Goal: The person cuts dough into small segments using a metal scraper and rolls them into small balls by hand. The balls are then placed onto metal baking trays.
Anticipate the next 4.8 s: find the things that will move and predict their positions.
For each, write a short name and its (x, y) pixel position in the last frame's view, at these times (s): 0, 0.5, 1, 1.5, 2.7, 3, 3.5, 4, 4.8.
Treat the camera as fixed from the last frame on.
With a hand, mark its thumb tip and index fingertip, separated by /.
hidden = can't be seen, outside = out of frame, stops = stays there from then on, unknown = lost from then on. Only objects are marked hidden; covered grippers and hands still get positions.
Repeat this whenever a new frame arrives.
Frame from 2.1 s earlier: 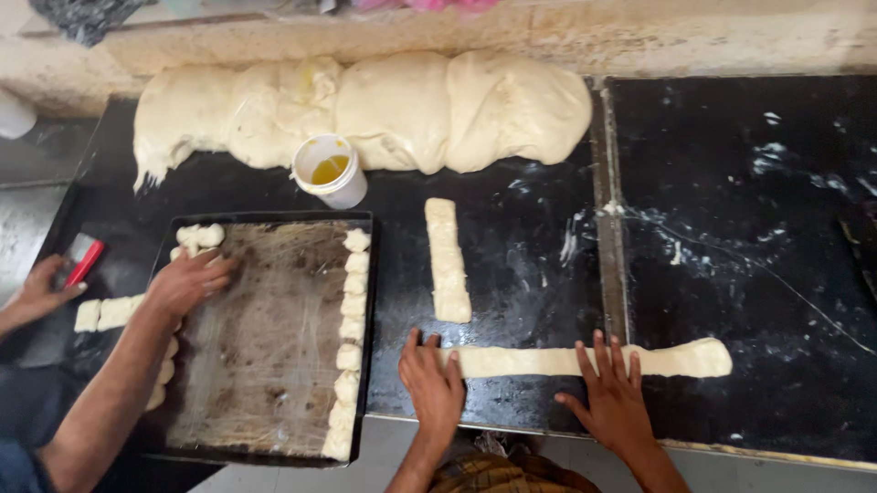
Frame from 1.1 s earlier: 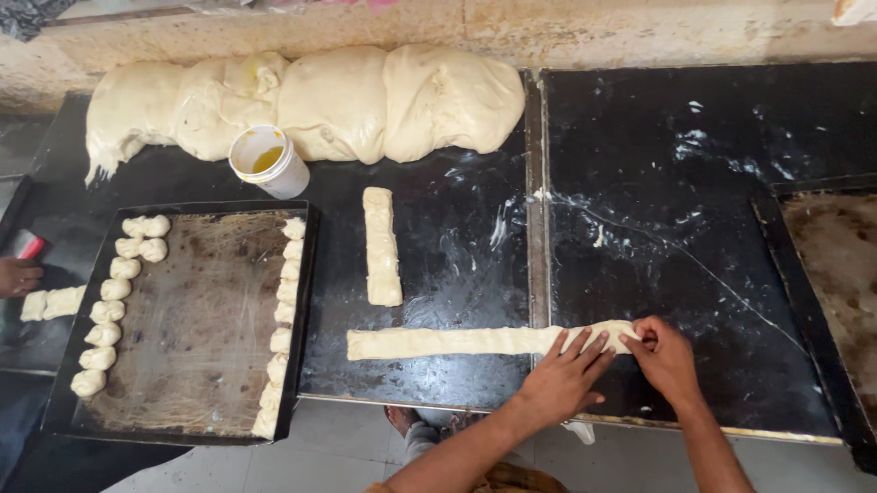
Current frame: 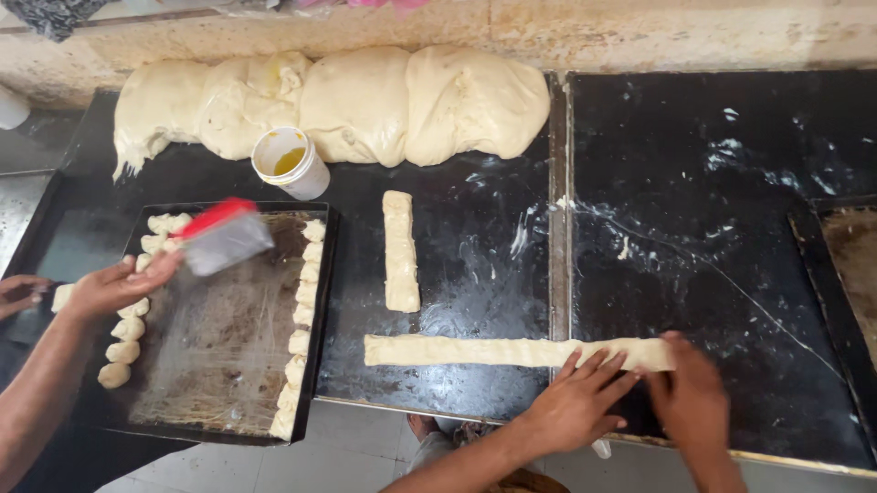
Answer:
metal scraper with red handle: (223, 236) (223, 236) (257, 263) (219, 276) (589, 349) (563, 368) (511, 333) (478, 340) (417, 348)
long dough strip: (521, 352) (500, 357) (477, 358) (477, 358) (482, 349) (474, 346) (469, 343) (463, 351) (440, 347)
left hand: (619, 426)/(633, 371) (356, 317)/(334, 306) (358, 309)/(329, 290) (360, 326)/(342, 297) (368, 352)/(346, 336) (361, 351)/(341, 334) (362, 354)/(347, 333) (360, 356)/(344, 332) (355, 356)/(349, 336)
right hand: (647, 374)/(663, 341) (457, 344)/(466, 311) (354, 263)/(360, 233) (359, 272)/(375, 266) (636, 370)/(658, 351) (612, 389)/(635, 370) (563, 351)/(581, 336) (526, 352)/(546, 334) (462, 373)/(483, 351)

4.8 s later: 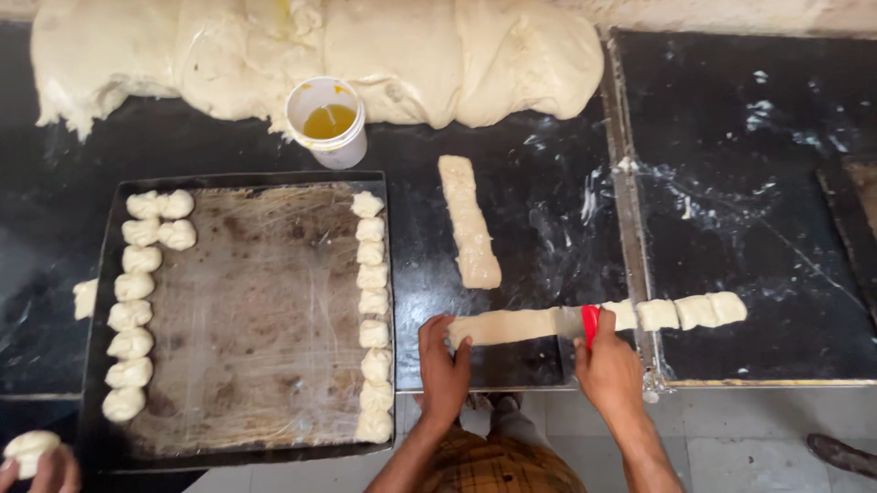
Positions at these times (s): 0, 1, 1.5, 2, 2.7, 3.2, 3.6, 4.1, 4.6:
metal scraper with red handle: (578, 325) (549, 313) (554, 256) stops
small dough piece: hidden (467, 344) (471, 345) (513, 333) (523, 328) (489, 337) (415, 358) (325, 415) (323, 421)
left hand: (465, 339)/(452, 318) (470, 353)/(464, 332) (480, 347)/(456, 309) (493, 328)/(513, 318) (521, 343)/(511, 313) (481, 350)/(485, 321) (400, 367)/(377, 334) (220, 471)/(210, 448) (384, 362)/(387, 353)
right hand: (579, 342)/(599, 320) (554, 302)/(568, 280) (493, 322)/(482, 322) (526, 359)/(519, 343) (514, 324)/(514, 310) (490, 349)/(476, 297) (424, 358)/(401, 346) (325, 424)/(303, 415) (494, 312)/(492, 298)

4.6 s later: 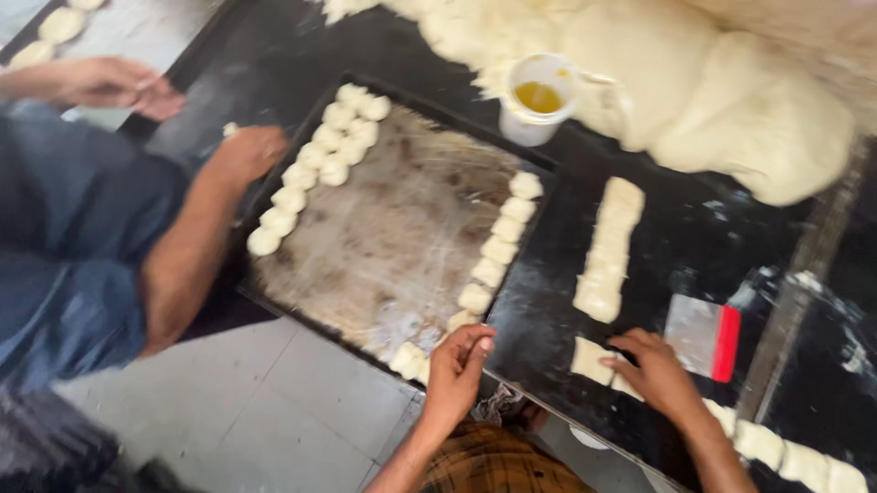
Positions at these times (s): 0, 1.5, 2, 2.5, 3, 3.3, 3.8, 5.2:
square metal baking tray: (397, 230) (397, 230) (397, 230) (397, 230) (397, 230) (396, 230) (443, 266) (443, 266)
small dough piece: (593, 360) (571, 385) (556, 373) (516, 353) (445, 335) (457, 357) stops
small dough piece: (628, 385) (628, 385) (628, 385) (628, 385) (628, 385) (628, 385) (621, 380) (580, 369)
left hand: (488, 343)/(494, 337) (605, 403)/(613, 380) (554, 373)/(568, 361) (491, 354)/(505, 332) (418, 360)/(418, 355) (406, 351)/(406, 333) (574, 399)/(575, 382) (578, 376)/(570, 355)
right hand: (607, 358)/(612, 343) (611, 388)/(596, 372) (569, 412)/(570, 391) (526, 363)/(508, 338) (426, 341)/(416, 323) (520, 311)/(524, 286) (620, 398)/(634, 392) (640, 403)/(642, 368)

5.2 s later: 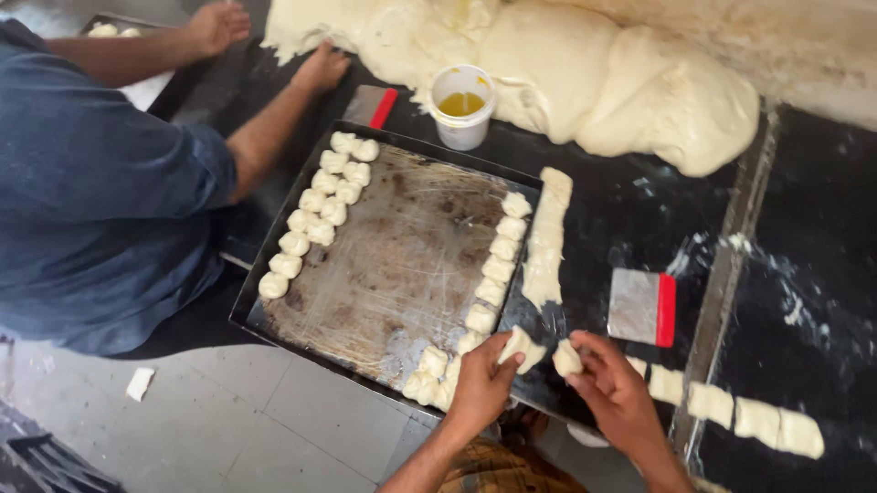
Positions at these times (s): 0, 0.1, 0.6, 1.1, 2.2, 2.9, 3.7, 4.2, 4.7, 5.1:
small dough piece: (521, 349) (546, 357) (587, 409) (582, 411) (546, 386) (458, 336) (445, 340) stops
small dough piece: (634, 367) (634, 367) (634, 367) (634, 367) (634, 367) (634, 367) (630, 398) (560, 379) (538, 352) (656, 382)
left hand: (521, 357)/(515, 339) (545, 365)/(549, 341) (587, 416)/(588, 371) (591, 412)/(611, 400) (537, 395)/(556, 372) (413, 323)/(419, 313) (612, 396)/(615, 389) (560, 377)/(558, 364) (540, 348)/(532, 328) (658, 380)/(657, 357)
right hand: (577, 374)/(577, 341) (560, 381)/(566, 363) (597, 397)/(584, 384) (597, 416)/(599, 405) (548, 391)/(548, 336) (449, 335)/(436, 320) (637, 409)/(652, 401) (560, 294)/(558, 285) (564, 329)/(559, 322) (725, 408)/(730, 373)

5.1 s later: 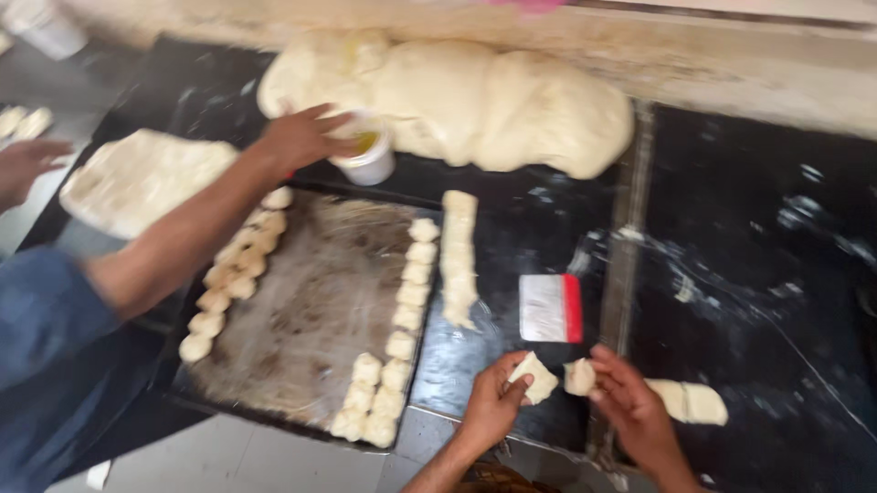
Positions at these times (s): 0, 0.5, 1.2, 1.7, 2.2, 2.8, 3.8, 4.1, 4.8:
small dough piece: (533, 378) outside outside (650, 445) (660, 446) (542, 422) (468, 362) (481, 391) (383, 347)
small dough piece: (572, 377) (572, 377) (572, 377) (572, 377) (572, 377) (572, 377) (572, 377) (572, 377) (586, 402)
left hand: (531, 376)/(532, 353) outside/(747, 455) outside/(726, 492) (656, 462)/(661, 438) (651, 442)/(672, 426) (557, 422)/(552, 404) (473, 373)/(463, 349) (490, 403)/(487, 372) (371, 353)/(372, 324)
right hand: (597, 391)/(597, 358) outside/(766, 469) outside/(716, 449) (664, 444)/(666, 434) (671, 474)/(672, 452) (622, 388)/(613, 373) (507, 366)/(501, 352) (494, 398)/(486, 384) (596, 406)/(598, 383)

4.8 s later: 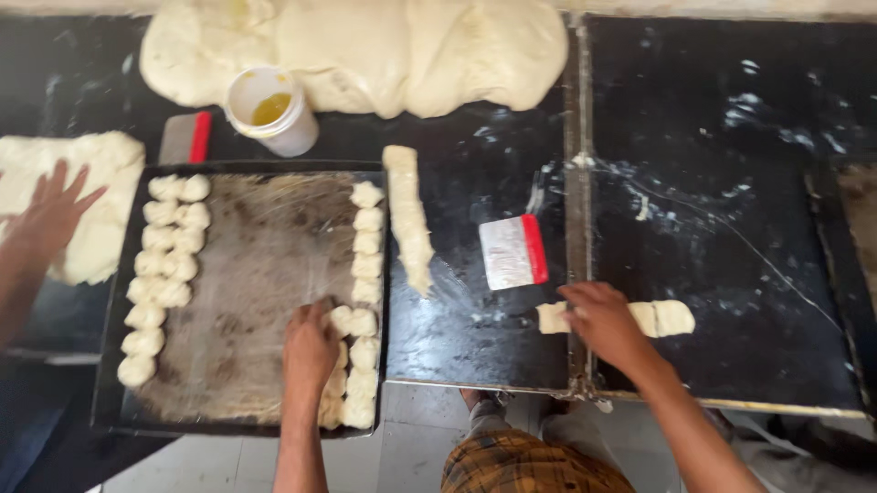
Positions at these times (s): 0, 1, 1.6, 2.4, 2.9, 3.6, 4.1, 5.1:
small dough piece: (341, 320) (320, 319) stops
small dough piece: (554, 318) (426, 371) (507, 308) (638, 310) (632, 315) (592, 322) (386, 279) (339, 288)
left hand: (329, 329)/(322, 299) (430, 376)/(417, 364) (503, 313)/(503, 289) (636, 308)/(654, 296) (659, 324)/(651, 303) (589, 322)/(597, 302) (393, 358)/(403, 332) (550, 304)/(559, 304)
right hand: (565, 318)/(563, 295) (392, 302)/(385, 290) (535, 317)/(530, 302) (660, 327)/(669, 318) (657, 303)/(647, 294) (604, 315)/(589, 274) (394, 281)/(377, 270) (632, 302)/(625, 281)

